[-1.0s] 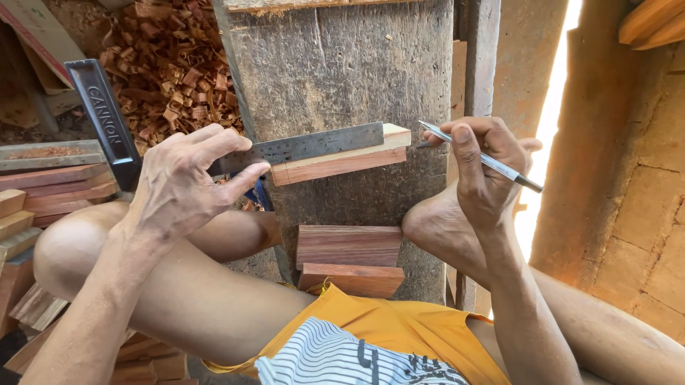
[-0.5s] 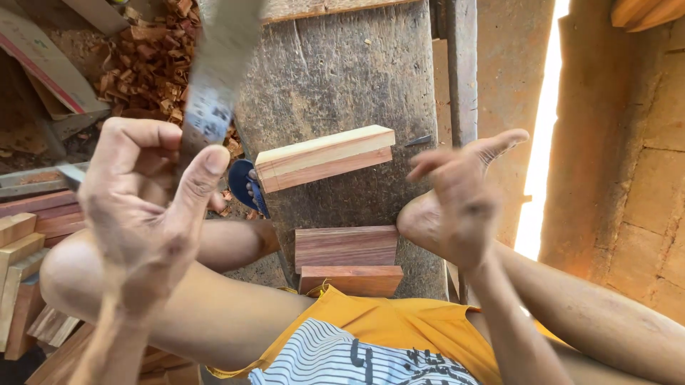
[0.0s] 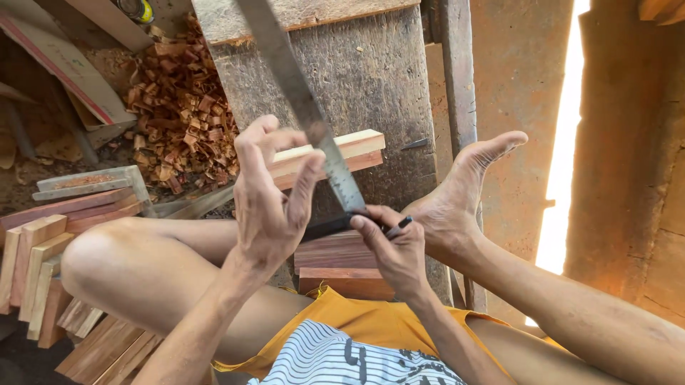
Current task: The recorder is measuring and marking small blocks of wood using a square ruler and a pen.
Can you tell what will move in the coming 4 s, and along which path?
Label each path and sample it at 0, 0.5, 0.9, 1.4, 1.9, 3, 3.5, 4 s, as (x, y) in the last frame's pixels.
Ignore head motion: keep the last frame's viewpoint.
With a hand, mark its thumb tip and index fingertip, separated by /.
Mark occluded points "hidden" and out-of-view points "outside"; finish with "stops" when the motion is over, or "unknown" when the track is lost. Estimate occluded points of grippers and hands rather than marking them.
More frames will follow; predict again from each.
metal try square with black handle: (319, 134) (339, 119) (338, 117) (339, 117) (339, 117) (338, 116) (340, 115) (334, 93)
silver pen with black end: (396, 229) (393, 198) (391, 193) (391, 191) (391, 190) (391, 174) (414, 215) (383, 179)
left hand: (312, 156)/(288, 146) (341, 216)/(354, 162) (332, 207)/(353, 167) (329, 206)/(350, 171) stops
right hand: (352, 225)/(350, 217) (357, 190)/(350, 190) (356, 186)/(349, 186) (357, 185)/(350, 184) (357, 185)/(350, 186) (382, 172)/(379, 149) (404, 209)/(396, 196) (357, 181)/(350, 184)

